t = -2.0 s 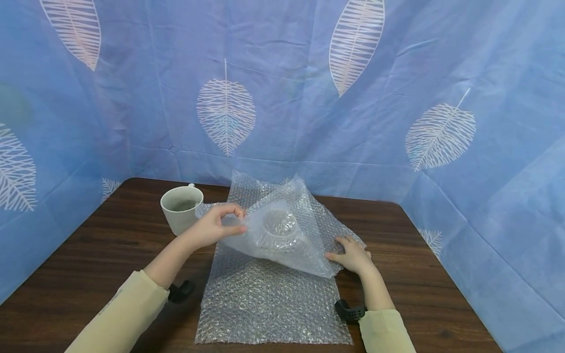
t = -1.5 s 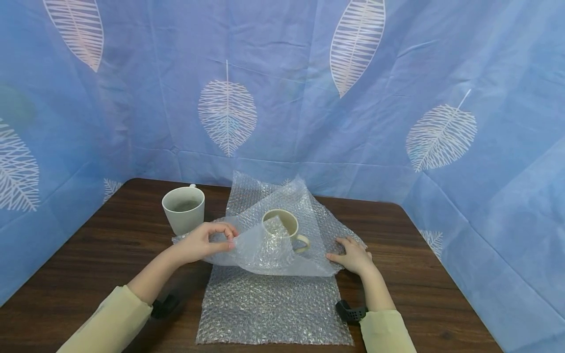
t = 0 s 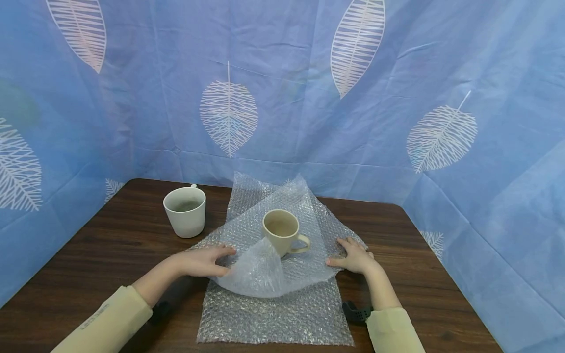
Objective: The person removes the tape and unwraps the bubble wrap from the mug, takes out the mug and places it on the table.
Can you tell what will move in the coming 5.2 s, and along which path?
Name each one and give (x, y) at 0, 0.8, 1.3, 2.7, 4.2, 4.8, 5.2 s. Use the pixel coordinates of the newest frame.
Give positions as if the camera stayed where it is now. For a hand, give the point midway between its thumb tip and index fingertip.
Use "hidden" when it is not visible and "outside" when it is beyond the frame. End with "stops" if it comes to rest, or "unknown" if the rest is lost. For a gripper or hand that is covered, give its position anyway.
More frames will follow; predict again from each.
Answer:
clear bubble wrap sheet: (274, 249) (270, 256) stops
left hand: (243, 261) (241, 273) (240, 277) (249, 257) (272, 224) (277, 225) (278, 226)

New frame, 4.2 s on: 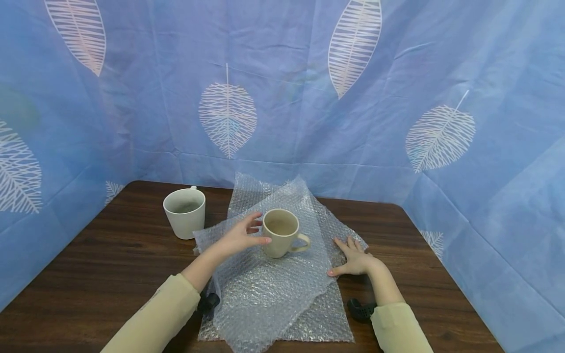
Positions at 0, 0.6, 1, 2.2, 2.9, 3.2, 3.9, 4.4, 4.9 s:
beige mug: (281, 233) (281, 233) (280, 233) (280, 233) (276, 228) (275, 226) (267, 223) (255, 218) (244, 216)
left hand: (272, 225) (277, 226) (278, 227) (284, 227) (279, 221) (279, 218) (270, 216) (258, 212) (248, 210)

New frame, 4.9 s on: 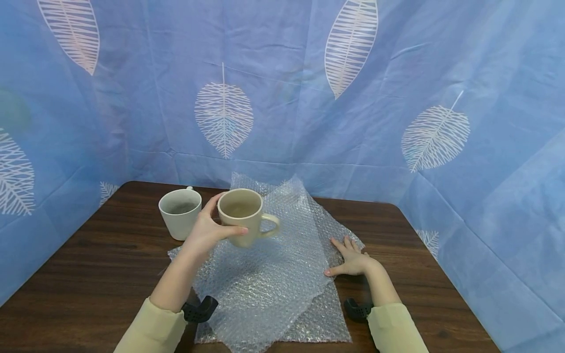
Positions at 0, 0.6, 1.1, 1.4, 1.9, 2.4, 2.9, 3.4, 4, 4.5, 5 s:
beige mug: (241, 217) (220, 209) (201, 204) (187, 200) (165, 197) (143, 197) (127, 199) (113, 202) (108, 209) (106, 213) (107, 218)
left hand: (245, 211) (222, 201) (201, 194) (187, 191) (166, 187) (144, 188) (128, 190) (115, 194) (106, 199) (106, 204) (106, 209)

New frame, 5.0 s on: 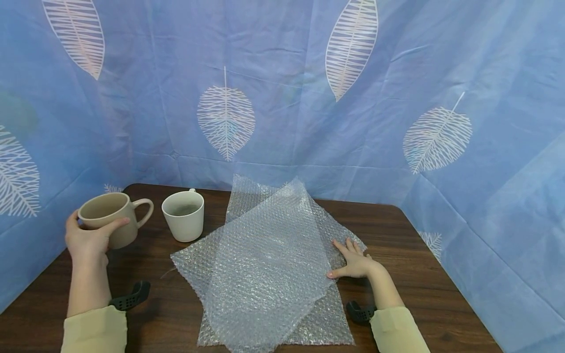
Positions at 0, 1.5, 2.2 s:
beige mug: (110, 220) (120, 228) hidden
left hand: (109, 211) (120, 221) unknown

